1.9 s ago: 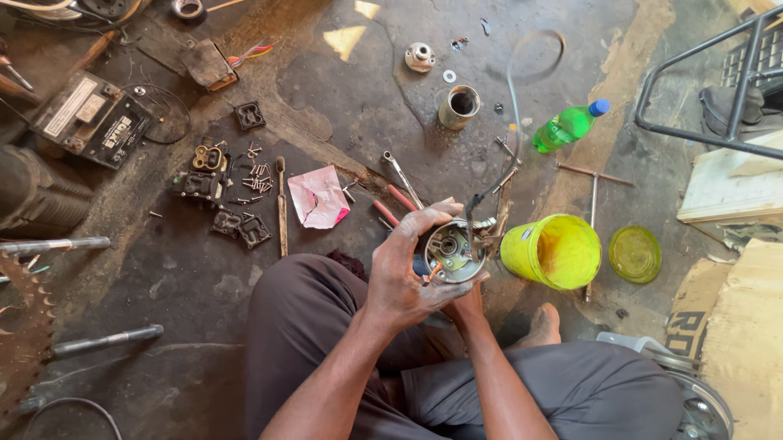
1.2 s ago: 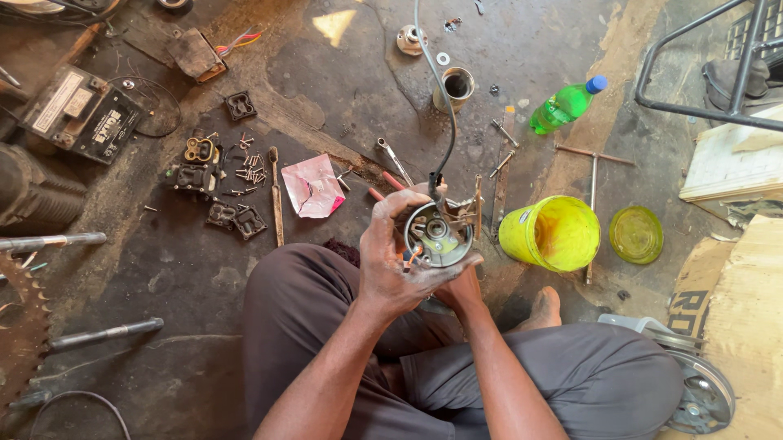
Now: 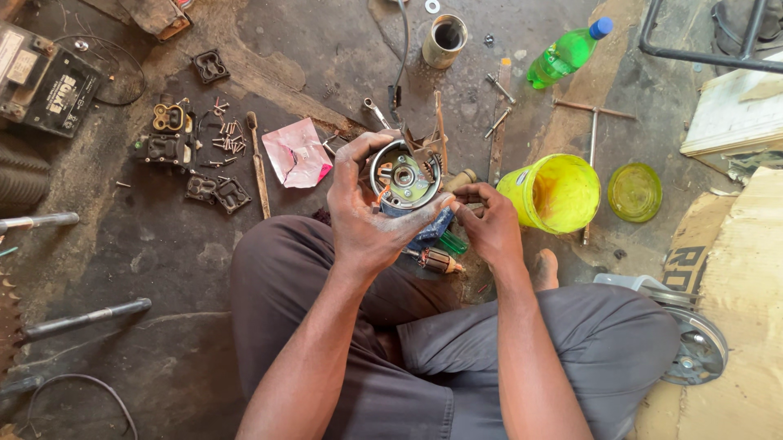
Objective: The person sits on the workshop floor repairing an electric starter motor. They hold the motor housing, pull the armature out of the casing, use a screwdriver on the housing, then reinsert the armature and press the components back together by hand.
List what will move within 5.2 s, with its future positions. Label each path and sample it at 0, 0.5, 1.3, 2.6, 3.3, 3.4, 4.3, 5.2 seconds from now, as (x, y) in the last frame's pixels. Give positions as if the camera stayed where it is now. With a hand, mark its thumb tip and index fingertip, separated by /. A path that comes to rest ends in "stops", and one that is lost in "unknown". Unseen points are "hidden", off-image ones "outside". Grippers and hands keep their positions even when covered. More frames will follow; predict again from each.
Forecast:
round metal motor housing with clamp and wire: (405, 176) (409, 178) (418, 186) (422, 188) (418, 183) (413, 180) (390, 164) (416, 176)
wooden-handled screwdriver-like tool: (460, 181) (460, 181) (460, 181) (460, 181) (460, 181) (460, 181) (537, 145) (486, 206)
left hand: (447, 204)/(385, 137) (449, 206)/(389, 139) (455, 212)/(406, 151) (460, 217)/(412, 151) (457, 212)/(404, 145) (454, 209)/(399, 142) (434, 187)/(376, 130) (452, 196)/(406, 140)
right hand: (451, 206)/(457, 194) (446, 211)/(453, 196) (422, 230)/(425, 207) (410, 227)/(428, 209) (422, 226)/(424, 195) (425, 225)/(422, 198) (517, 162)/(534, 145) (465, 190)/(494, 170)

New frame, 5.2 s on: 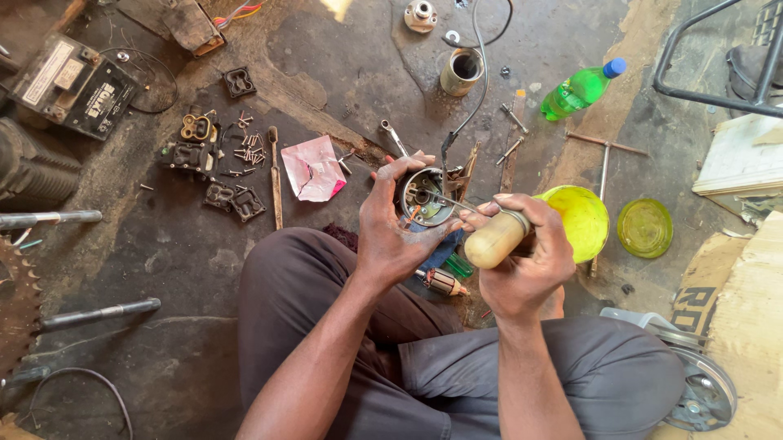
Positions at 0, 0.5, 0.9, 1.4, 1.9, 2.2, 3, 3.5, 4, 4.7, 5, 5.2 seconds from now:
round metal motor housing with clamp and wire: (427, 198) (427, 197) (427, 197) (425, 199) (425, 200) (426, 202) (427, 200) (424, 197) (395, 180) stops
wooden-handled screwdriver-like tool: (492, 235) (492, 233) (497, 234) (497, 235) (502, 234) (521, 236) (483, 259) (499, 263) (465, 208) (475, 207) (467, 212) (479, 216)
left hand: (460, 220)/(420, 163) (459, 217)/(417, 163) (461, 220)/(418, 164) (461, 220)/(418, 164) (459, 223)/(419, 164) (462, 229)/(421, 167) (458, 225)/(420, 168) (459, 221)/(417, 162) (436, 200)/(381, 147) (437, 200)/(380, 146) (433, 201)/(380, 147) (436, 206)/(384, 151)
right hand: (473, 215)/(503, 198) (470, 215)/(501, 199) (475, 215)/(504, 199) (474, 218)/(501, 201) (464, 221)/(496, 203) (482, 221)/(511, 204) (462, 237)/(477, 223) (491, 234)/(507, 221) (475, 217)/(468, 193) (489, 220)/(490, 201) (479, 228)/(484, 202) (433, 224)/(429, 215)

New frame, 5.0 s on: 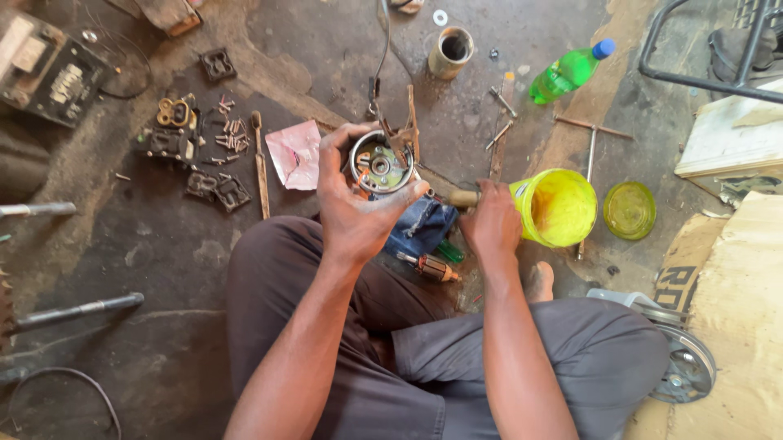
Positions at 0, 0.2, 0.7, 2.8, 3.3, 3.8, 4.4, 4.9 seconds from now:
round metal motor housing with clamp and wire: (382, 164) (385, 167) (382, 169) (404, 166) (441, 194) (449, 196) stops
left hand: (426, 186)/(370, 131) (428, 191)/(374, 135) (424, 191)/(373, 135) (438, 194)/(394, 134) (474, 229)/(431, 161) (477, 225)/(437, 161) (478, 228)/(436, 159) (481, 231)/(438, 162)
right hand: (469, 213)/(474, 187) (424, 210)/(419, 201) (413, 219)/(399, 203) outside (583, 206)/(591, 153) (587, 213)/(591, 164) (579, 215)/(580, 168) (577, 212)/(580, 165)

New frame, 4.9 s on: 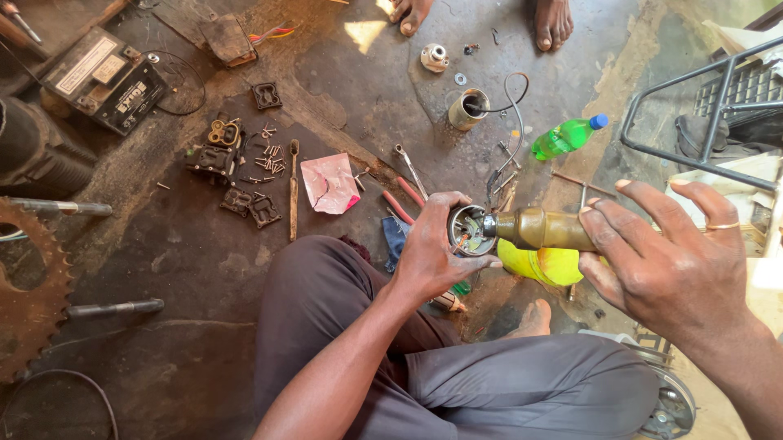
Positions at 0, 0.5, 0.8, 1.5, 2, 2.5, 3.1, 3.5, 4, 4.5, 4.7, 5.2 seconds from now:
round metal motor housing with clamp and wire: (471, 231) (471, 230) (465, 227) (409, 192) (423, 199) (448, 222) (443, 232) (461, 246) (478, 259) (450, 235) (395, 201) (384, 197)
small brown bottle: (548, 229) (547, 233) (553, 236) (472, 171) stops
blue denim cloth: (395, 240) (395, 240) (395, 240) (395, 240) (395, 240) (395, 240) (395, 240) (395, 240) (395, 240) (395, 240) (395, 240) (419, 240)
left hand: (497, 264)/(464, 200) (498, 262)/(462, 200) (496, 258)/(456, 197) (447, 213)/(399, 166) (458, 226)/(414, 171) (476, 249)/(444, 191) (488, 267)/(435, 209) (483, 260)/(452, 218) (480, 282)/(471, 222) (464, 257)/(434, 201) (422, 227)/(371, 167) (409, 223)/(357, 162)
right hand: (588, 252)/(593, 213) (577, 259)/(585, 220) (551, 269)/(567, 230) (446, 176)/(466, 146) (445, 226)/(458, 209) (415, 244)/(411, 224) (461, 239)/(461, 206) (479, 283)/(480, 217) (499, 288)/(483, 227) (480, 254)/(474, 211) (457, 264)/(457, 237) (427, 290)/(410, 268)

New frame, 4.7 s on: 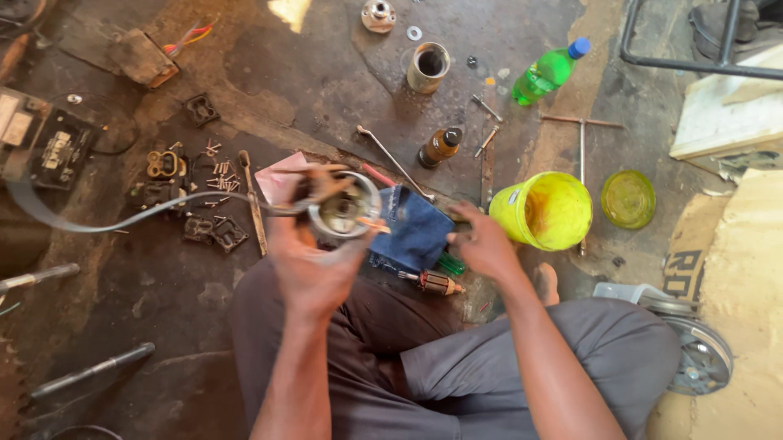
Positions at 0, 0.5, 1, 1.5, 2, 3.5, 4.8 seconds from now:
round metal motor housing with clamp and wire: (344, 205) (332, 203) (325, 200) (339, 206) (376, 214) (452, 245) (448, 244)
blue denim cloth: (411, 230) (381, 239) (383, 234) stops
left hand: (379, 226)/(308, 174) (366, 225)/(292, 171) (365, 220)/(284, 166) (375, 225)/(303, 172) (400, 230)/(353, 179) (464, 257)/(439, 212) (463, 255)/(432, 207)
right hand: (449, 241)/(447, 210) (422, 276)/(401, 255) (400, 272)/(398, 251) (509, 113)/(509, 102) (488, 129)/(491, 116) (470, 260)/(471, 240) (467, 258)/(457, 242)

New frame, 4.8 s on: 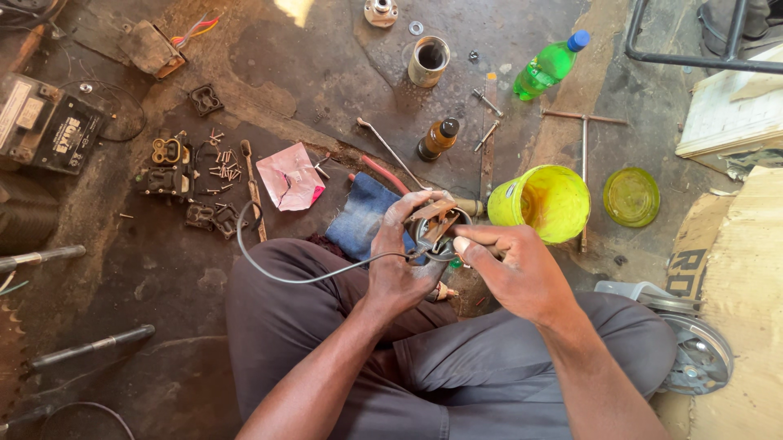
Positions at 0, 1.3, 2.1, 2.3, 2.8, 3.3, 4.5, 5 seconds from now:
right hand: (460, 247)/(451, 232) (460, 251)/(456, 245) (452, 243)/(456, 228) (453, 246)/(453, 230) (454, 243)/(458, 226) (451, 243)/(455, 227) (458, 255)/(459, 240) (456, 279)/(456, 242)

